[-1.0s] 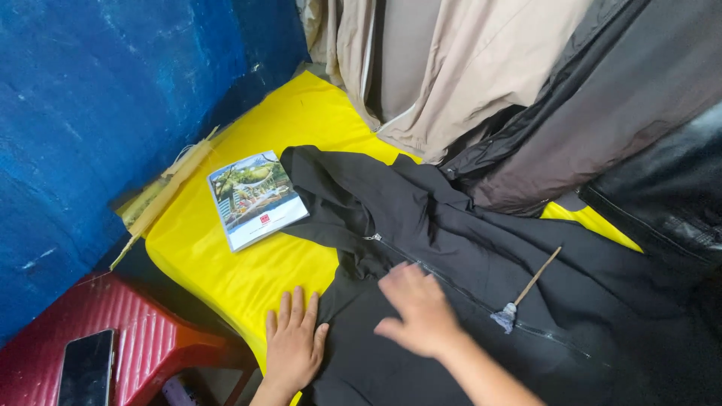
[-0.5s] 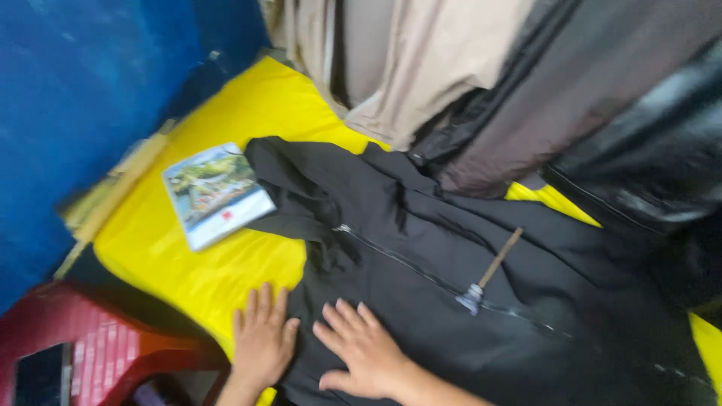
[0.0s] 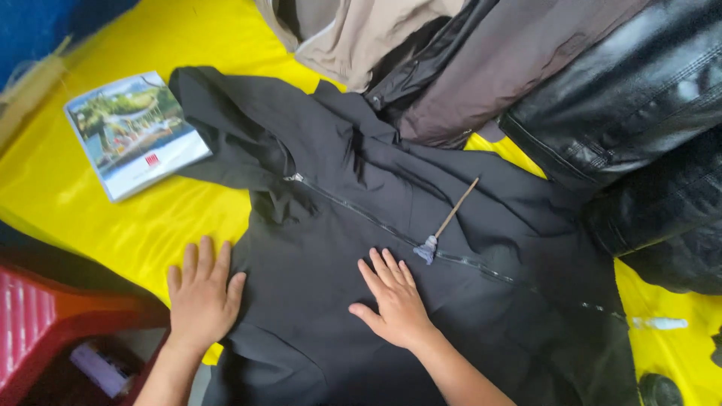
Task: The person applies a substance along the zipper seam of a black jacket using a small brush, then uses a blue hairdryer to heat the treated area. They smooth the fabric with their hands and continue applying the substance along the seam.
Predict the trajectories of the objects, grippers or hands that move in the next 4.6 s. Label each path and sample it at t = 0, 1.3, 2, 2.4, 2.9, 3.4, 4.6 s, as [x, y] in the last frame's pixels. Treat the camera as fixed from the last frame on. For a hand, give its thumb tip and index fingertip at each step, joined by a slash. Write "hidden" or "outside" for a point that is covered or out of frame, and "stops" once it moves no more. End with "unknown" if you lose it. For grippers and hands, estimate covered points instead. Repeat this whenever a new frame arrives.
small brush with wooden handle: [447, 221] [435, 206] [428, 207] [420, 208] [421, 209] [437, 201] [424, 213]
left hand: [244, 273]/[227, 241] [368, 240]/[349, 203] [403, 256]/[399, 229] [338, 212]/[325, 186] [402, 251]/[396, 223] [340, 210]/[323, 184] [338, 216]/[329, 192]
right hand: [351, 305]/[360, 262] [424, 241]/[435, 224] [421, 237]/[429, 245] [416, 240]/[426, 247] [416, 240]/[427, 248] [423, 233]/[428, 236] [404, 245]/[410, 243]

